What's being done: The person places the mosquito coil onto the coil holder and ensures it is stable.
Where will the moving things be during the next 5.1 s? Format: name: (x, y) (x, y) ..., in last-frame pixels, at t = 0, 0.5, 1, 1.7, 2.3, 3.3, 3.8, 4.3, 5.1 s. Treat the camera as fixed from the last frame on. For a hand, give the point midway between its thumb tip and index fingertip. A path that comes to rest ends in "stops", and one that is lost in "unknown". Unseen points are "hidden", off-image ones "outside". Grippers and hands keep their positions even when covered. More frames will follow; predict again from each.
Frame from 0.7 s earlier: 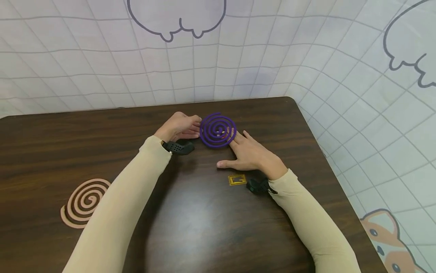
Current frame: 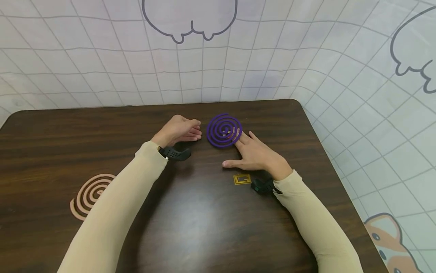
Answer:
left hand: (200, 126) (175, 128) (156, 133) (134, 139) (120, 141) (88, 162) (87, 172) (87, 178) (86, 187)

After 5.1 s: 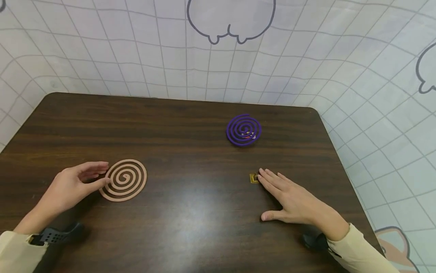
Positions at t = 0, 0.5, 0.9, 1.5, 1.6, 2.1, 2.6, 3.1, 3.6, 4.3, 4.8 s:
left hand: (115, 171) (122, 171) (123, 172) (124, 171) (124, 170) (125, 170) (125, 168) (129, 169) (125, 163) (124, 169) (125, 167)

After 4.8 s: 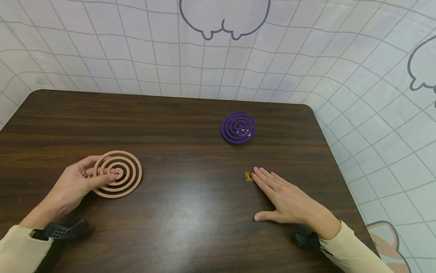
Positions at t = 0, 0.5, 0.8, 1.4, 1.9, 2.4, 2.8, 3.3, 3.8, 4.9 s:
tan spiral mosquito coil: (117, 174) (117, 174) (118, 174) (117, 173) (118, 171) (122, 168) (126, 166) (130, 163) (135, 163) (144, 166)
left hand: (118, 167) (119, 165) (121, 166) (121, 165) (121, 163) (123, 161) (127, 159) (131, 158) (136, 158) (146, 160)

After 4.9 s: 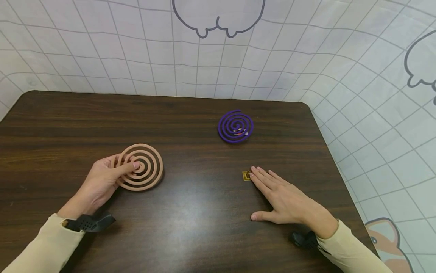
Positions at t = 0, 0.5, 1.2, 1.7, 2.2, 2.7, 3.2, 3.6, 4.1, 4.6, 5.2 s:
tan spiral mosquito coil: (140, 167) (145, 168) (153, 169) (159, 171) (169, 170) (176, 171) (183, 171) (191, 173) (196, 173) (205, 172) (213, 171)
left hand: (141, 161) (146, 162) (154, 162) (161, 164) (170, 164) (177, 163) (183, 164) (190, 165) (196, 166) (203, 166) (213, 165)

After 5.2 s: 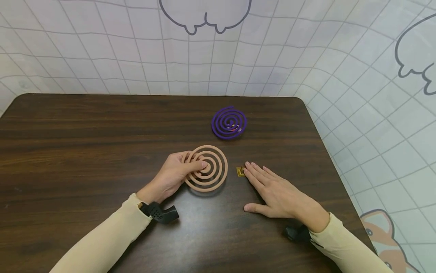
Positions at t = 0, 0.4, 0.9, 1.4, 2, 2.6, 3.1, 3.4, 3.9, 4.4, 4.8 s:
tan spiral mosquito coil: (206, 168) (214, 167) (221, 167) (228, 166) (229, 165) (233, 164) (237, 167) (239, 167) stops
left hand: (205, 161) (212, 161) (220, 160) (227, 160) (228, 159) (231, 158) (236, 161) (238, 161) stops

